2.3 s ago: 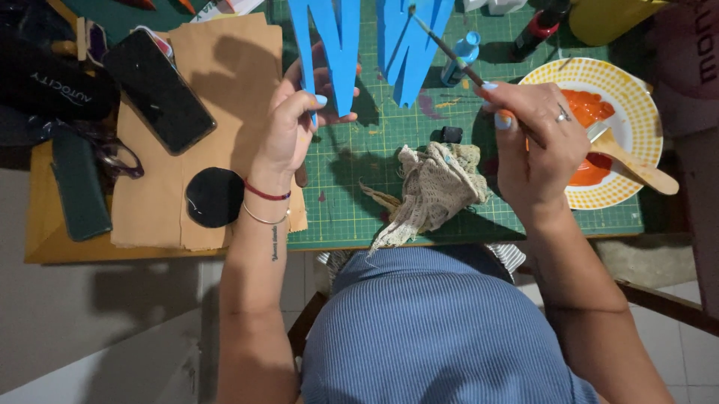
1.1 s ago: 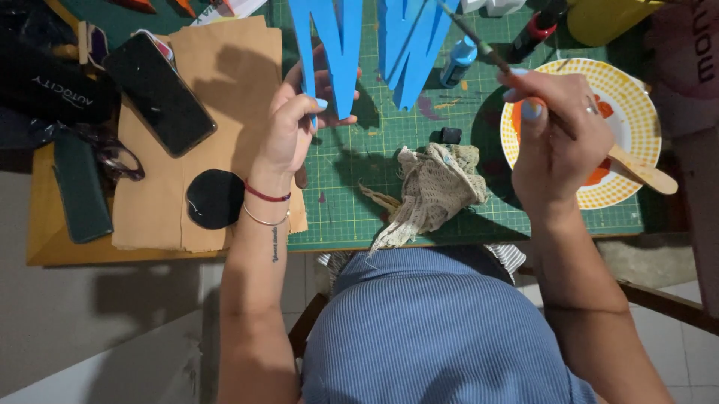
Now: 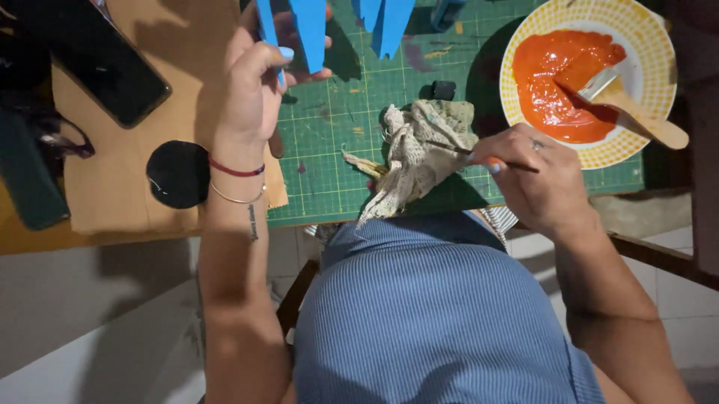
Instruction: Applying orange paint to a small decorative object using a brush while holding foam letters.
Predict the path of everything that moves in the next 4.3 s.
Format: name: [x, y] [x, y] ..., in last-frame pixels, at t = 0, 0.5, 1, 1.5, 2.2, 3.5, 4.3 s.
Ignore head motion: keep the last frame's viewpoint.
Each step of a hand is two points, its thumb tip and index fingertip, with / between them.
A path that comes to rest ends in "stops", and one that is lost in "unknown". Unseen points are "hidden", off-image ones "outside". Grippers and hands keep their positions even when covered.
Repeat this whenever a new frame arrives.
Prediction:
blue foam letters: [311, 13] [308, 14] [301, 12] outside outside [294, 25] [294, 4]
thin paintbrush: [477, 156] [573, 84] [516, 82] [402, 41] [390, 25] [454, 70] [538, 70]
small black bottle cap: [444, 90] [444, 90] [444, 90] [425, 85] [403, 80] [398, 84] [398, 84]
left hand: [285, 51]/[294, 1] [285, 52]/outside [279, 49]/outside [177, 34]/[154, 8] [162, 33]/outside [269, 54]/outside [271, 53]/outside
right hand: [492, 157]/[478, 158] [658, 88]/[614, 86] [533, 94]/[506, 82] [445, 101]/[414, 66] [407, 85]/[392, 52] [461, 56]/[457, 73] [569, 60]/[536, 90]

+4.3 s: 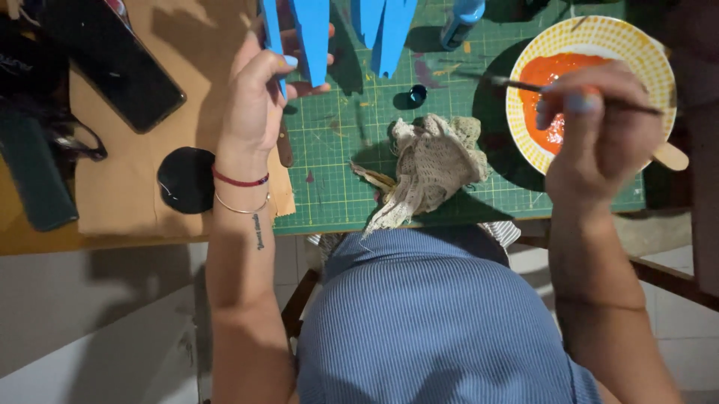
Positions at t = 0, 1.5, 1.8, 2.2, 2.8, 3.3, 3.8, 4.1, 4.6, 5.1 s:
blue foam letters: [315, 17] outside stops
thin paintbrush: [550, 91] [486, 53] [479, 70] [471, 74] [483, 75] [507, 59] [510, 58] [513, 64] [499, 69] [486, 71]
right hand: [582, 83]/[547, 110] [511, 105]/[497, 80] [510, 113]/[493, 94] [501, 112]/[482, 96] [520, 118]/[495, 96] [540, 105]/[517, 82] [544, 98]/[520, 81] [549, 106]/[525, 86] [530, 105]/[508, 89] [518, 116]/[496, 92]

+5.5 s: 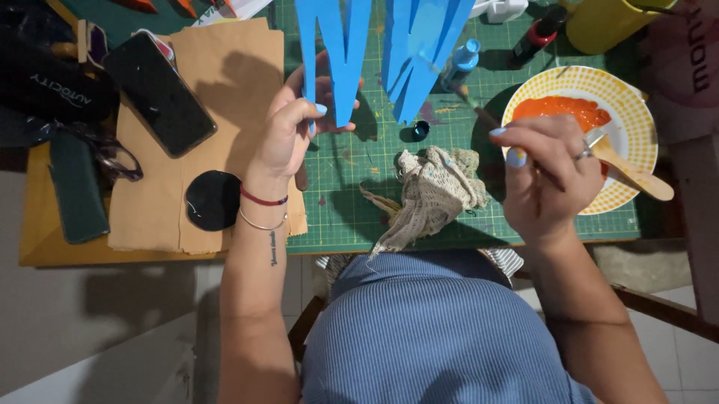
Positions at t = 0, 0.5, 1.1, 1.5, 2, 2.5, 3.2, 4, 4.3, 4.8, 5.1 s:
blue foam letters: [357, 37] [357, 37] [365, 39] [361, 38] [367, 39] [369, 39] [374, 39] [382, 40] [386, 40] [379, 40] [379, 40]
thin paintbrush: [488, 119] [483, 127] [528, 91] [501, 129] [536, 96] [525, 101] [515, 115] [526, 101] [528, 100] [532, 133] [514, 125]
left hand: [319, 109]/[330, 56] [319, 109]/[330, 56] [323, 111]/[334, 58] [321, 109]/[334, 57] [324, 111]/[337, 57] [326, 112]/[340, 61] [330, 113]/[344, 69] [333, 115]/[351, 68] [334, 118]/[353, 72] [331, 115]/[349, 67] [330, 116]/[351, 76]
right hand: [521, 148]/[500, 136] [514, 147]/[491, 138] [559, 125]/[538, 108] [530, 139]/[507, 137] [567, 122]/[545, 115] [559, 119]/[532, 115] [549, 141]/[522, 133] [561, 126]/[533, 121] [564, 126]/[535, 114] [573, 150]/[539, 147] [551, 142]/[526, 141]

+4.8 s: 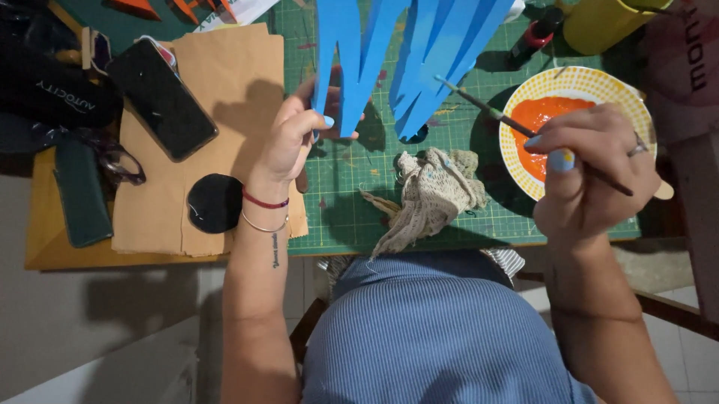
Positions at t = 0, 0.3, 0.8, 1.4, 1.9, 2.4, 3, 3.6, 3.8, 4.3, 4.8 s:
blue foam letters: [377, 44] [377, 44] [381, 44] [379, 43] [381, 44] [379, 44] [371, 42] [376, 38] [375, 36] [350, 24] [350, 25]
thin paintbrush: [528, 134] [510, 126] [554, 106] [545, 117] [556, 108] [578, 108] [548, 128] [552, 127] [570, 119] [561, 122] [532, 128]
left hand: [331, 118]/[348, 71] [329, 119]/[349, 79] [333, 119]/[351, 74] [333, 120]/[351, 72] [333, 120]/[352, 79] [330, 120]/[350, 78] [326, 118]/[342, 66] [327, 118]/[343, 70] [327, 118]/[343, 69] [318, 110]/[328, 58] [317, 110]/[327, 57]
right hand: [569, 149]/[536, 148] [547, 142]/[523, 142] [596, 131]/[560, 122] [584, 132]/[551, 132] [596, 118]/[565, 121] [627, 126]/[584, 126] [588, 140]/[559, 136] [590, 135]/[562, 135] [615, 130]/[576, 134] [607, 158]/[579, 137] [563, 170]/[547, 145]

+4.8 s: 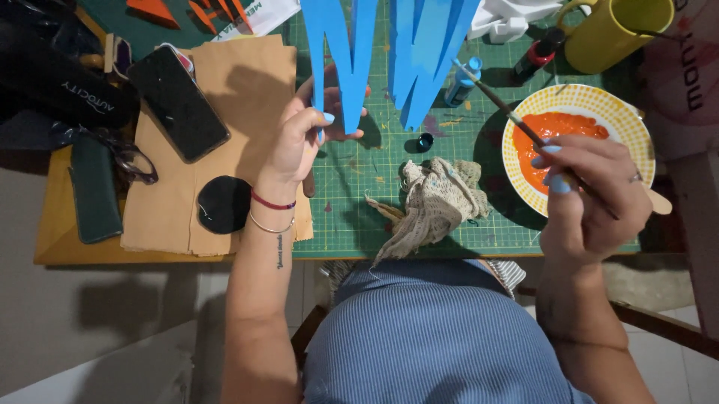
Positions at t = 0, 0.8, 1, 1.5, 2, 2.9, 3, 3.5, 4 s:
blue foam letters: [363, 38] [358, 36] [356, 35] [362, 33] [363, 31] [346, 32] [345, 33] stops
thin paintbrush: [535, 138] [529, 142] [530, 142] [533, 81] [501, 34] [511, 107] [507, 118] [489, 126] [488, 123]
left hand: [329, 116]/[340, 67] [328, 116]/[340, 70] [326, 116]/[336, 65] [336, 110]/[336, 71] [337, 109]/[338, 67] [322, 111]/[325, 56] [322, 111]/[330, 59] [321, 110]/[322, 57] [321, 111]/[324, 58]
right hand: [563, 178]/[549, 154] [555, 173]/[540, 161] [563, 172]/[541, 161] [552, 119]/[535, 100] [512, 70]/[500, 51] [537, 134]/[523, 124] [534, 146]/[517, 135] [516, 153]/[498, 141] [508, 154]/[498, 141]

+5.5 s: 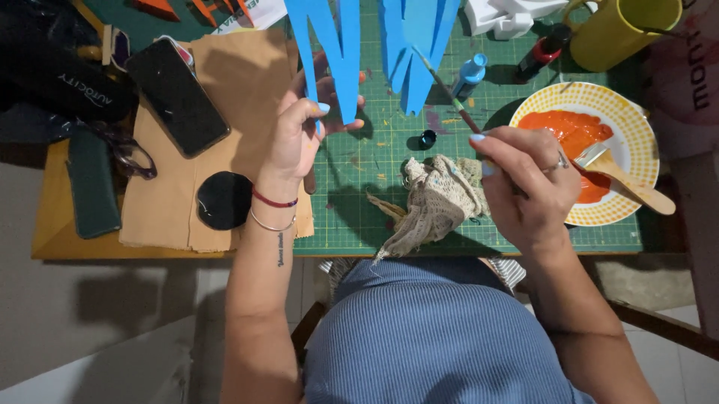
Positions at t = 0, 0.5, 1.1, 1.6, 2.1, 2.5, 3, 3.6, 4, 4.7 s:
thin paintbrush: [471, 123] [474, 116] [476, 130] [481, 122] [470, 139] [470, 141] [496, 121] [492, 126] [487, 132] [465, 151]
right hand: [496, 153]/[478, 142] [499, 147]/[482, 135] [505, 154]/[483, 148] [509, 148]/[488, 139] [499, 155]/[477, 155] [498, 157]/[476, 159] [527, 143]/[503, 136] [522, 147]/[501, 141] [518, 153]/[495, 146] [494, 159]/[469, 162]

